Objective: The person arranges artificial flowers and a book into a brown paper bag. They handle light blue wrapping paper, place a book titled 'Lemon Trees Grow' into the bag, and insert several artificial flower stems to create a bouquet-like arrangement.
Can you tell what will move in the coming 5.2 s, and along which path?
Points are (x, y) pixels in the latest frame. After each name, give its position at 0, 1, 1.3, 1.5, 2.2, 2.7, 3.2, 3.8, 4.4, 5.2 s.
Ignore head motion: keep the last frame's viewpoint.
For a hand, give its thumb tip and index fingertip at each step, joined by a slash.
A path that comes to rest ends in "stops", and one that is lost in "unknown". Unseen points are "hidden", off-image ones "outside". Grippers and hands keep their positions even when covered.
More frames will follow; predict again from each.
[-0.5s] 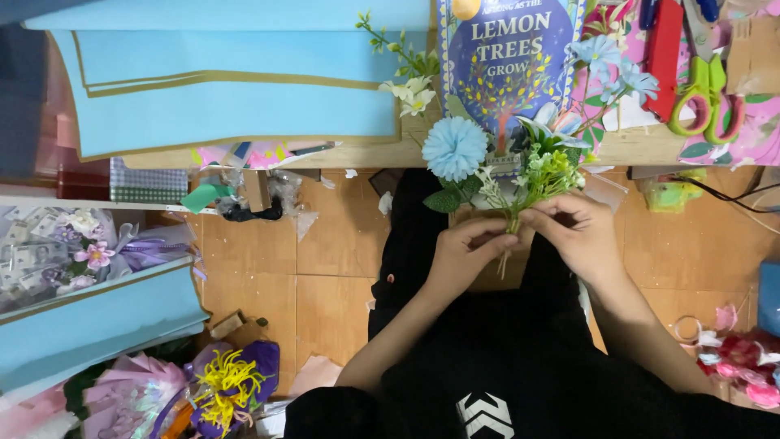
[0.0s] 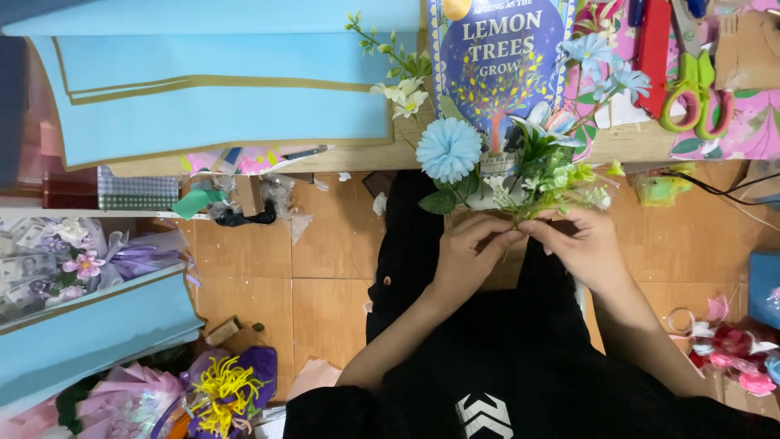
yellow-green leafy artificial sprig bunch: (563, 188) (625, 171) (630, 153) (631, 151) (636, 150) (591, 107) (590, 126) (586, 173) hidden hidden
small white artificial flower sprig: (500, 195) (558, 165) (558, 155) (555, 153) (559, 142) (512, 159) (493, 152) (470, 146) (479, 173) (521, 144)
left hand: (521, 232)/(519, 225) (557, 214)/(538, 226) (565, 205)/(543, 216) (562, 206)/(547, 214) (562, 188)/(555, 200) (560, 190)/(552, 177) (540, 187)/(540, 180) (501, 169)/(492, 152) (512, 201)/(506, 190) (490, 216)/(487, 199)
right hand: (525, 221)/(535, 232) (577, 199)/(582, 213) (580, 189)/(589, 219) (577, 192)/(584, 221) (564, 204)/(570, 202) (547, 207)/(552, 199) (536, 211)/(541, 210) (536, 237)/(544, 242) (650, 39)/(654, 42) (524, 214)/(530, 210)

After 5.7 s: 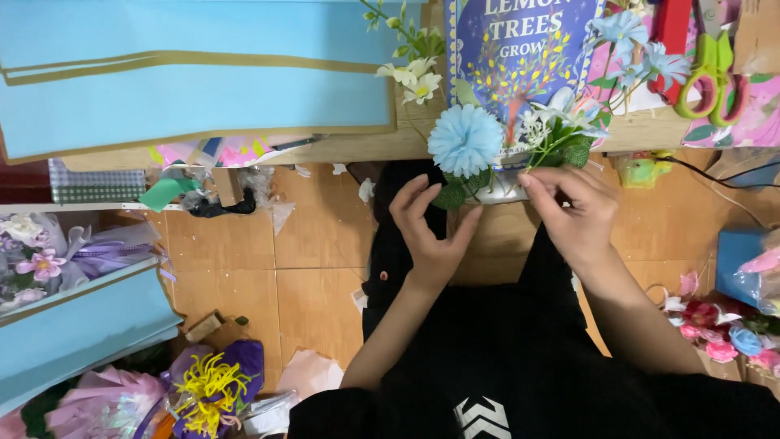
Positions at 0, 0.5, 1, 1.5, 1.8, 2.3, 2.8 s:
small white artificial flower sprig: (534, 130) (515, 158) (506, 167) (511, 151) (509, 159) (509, 154) (504, 159)
left hand: (479, 204)/(437, 187) (483, 205)/(425, 170) (484, 206)/(417, 169) (509, 171)/(482, 179) (504, 190)/(482, 180) (506, 154)/(493, 163) (468, 197)/(452, 192)
right hand: (521, 176)/(522, 176) (507, 188)/(508, 192) (504, 191)/(512, 191) (506, 188)/(511, 195) (511, 193)/(513, 194) (511, 187)/(513, 186) (593, 175)/(591, 178)

